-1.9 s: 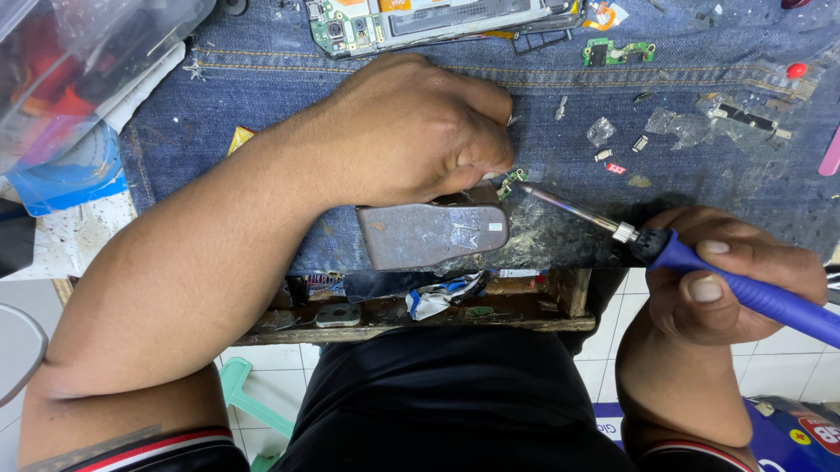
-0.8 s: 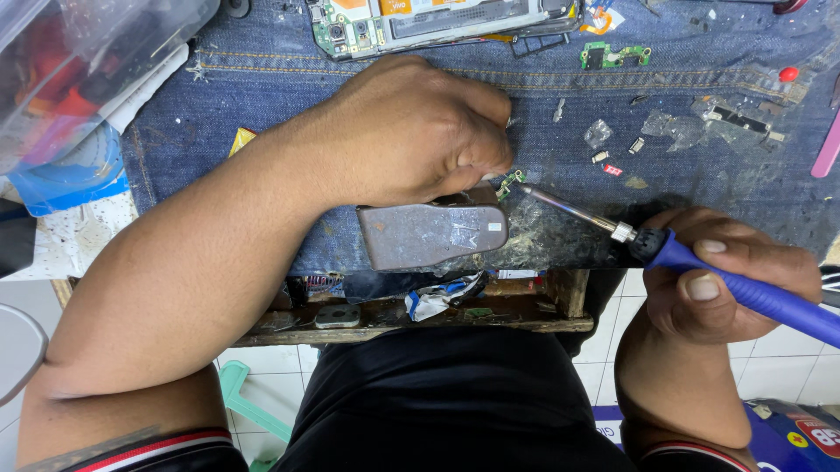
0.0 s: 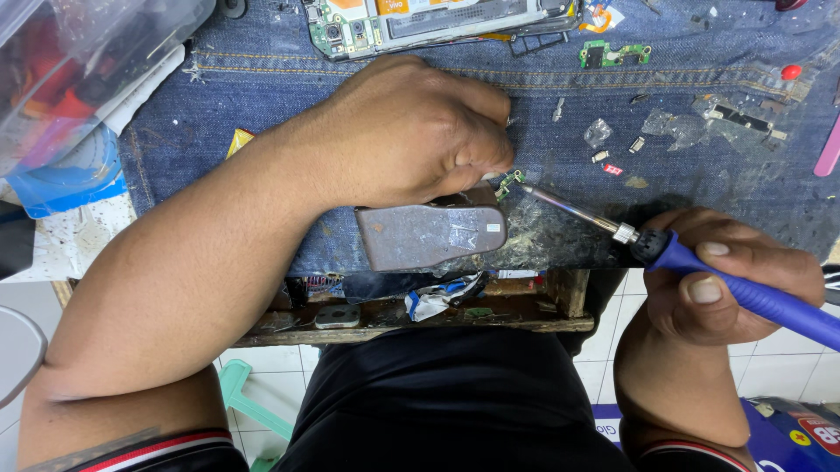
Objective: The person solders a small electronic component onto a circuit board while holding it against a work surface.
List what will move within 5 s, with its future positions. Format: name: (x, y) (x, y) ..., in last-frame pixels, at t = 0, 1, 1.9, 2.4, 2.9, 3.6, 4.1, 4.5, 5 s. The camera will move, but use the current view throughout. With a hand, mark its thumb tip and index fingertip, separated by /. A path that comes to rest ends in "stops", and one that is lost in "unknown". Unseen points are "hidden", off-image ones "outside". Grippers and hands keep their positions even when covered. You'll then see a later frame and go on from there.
left hand: (487, 176)/(483, 172) (490, 175)/(479, 171) (490, 175)/(465, 174) (487, 174)/(472, 174) (487, 175)/(474, 175) (490, 176)/(470, 176) (492, 174)/(470, 177) (486, 175)/(469, 175) (483, 170)/(471, 167)

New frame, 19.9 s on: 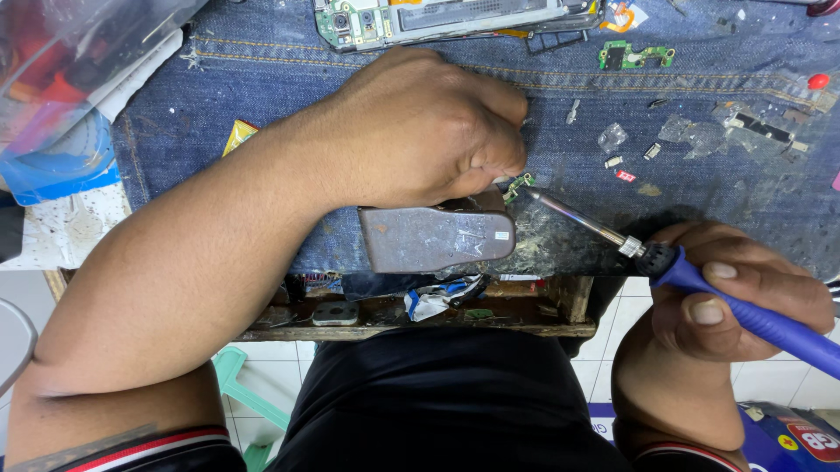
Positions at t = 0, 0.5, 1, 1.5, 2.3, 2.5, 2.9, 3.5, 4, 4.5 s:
blue-handled soldering iron: (679, 269) (679, 267) (676, 266) (683, 268) (678, 268) (677, 268) (689, 267) (648, 303) (624, 309) (610, 302)
thin solder wire: hidden hidden hidden hidden (510, 173) (510, 173) (508, 171) (536, 141) stops
left hand: (504, 181)/(493, 173) (505, 179)/(487, 173) (503, 179)/(491, 174) (501, 177)/(487, 173) (499, 174)/(484, 170) (498, 175)/(487, 171) (499, 173)/(493, 168) (514, 149)/(527, 136) stops
right hand: (707, 298)/(724, 273) (707, 298)/(729, 272) (703, 296)/(720, 270) (709, 299)/(726, 272) (705, 299)/(726, 274) (704, 296)/(725, 273) (721, 302)/(743, 273) (648, 339)/(680, 314) (616, 337)/(643, 319) (599, 329)/(627, 315)

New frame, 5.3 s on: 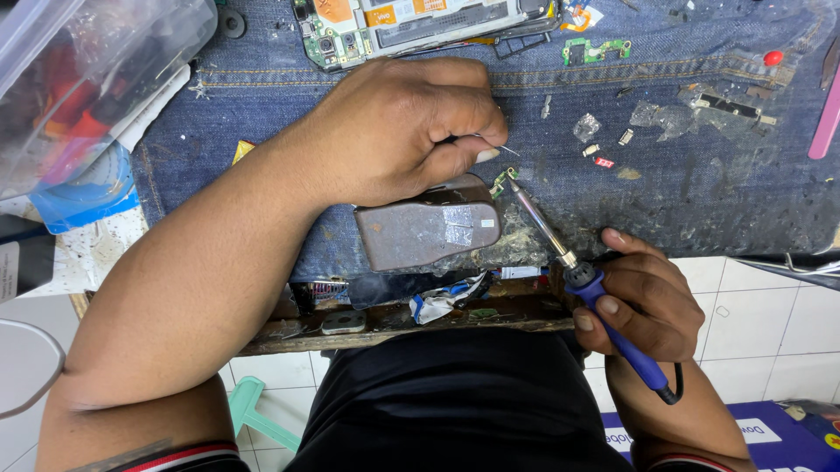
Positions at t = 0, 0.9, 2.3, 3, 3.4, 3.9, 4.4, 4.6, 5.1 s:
left hand: (486, 157)/(497, 136) (485, 158)/(493, 139) (483, 158)/(490, 143) (480, 159)/(486, 145) stops

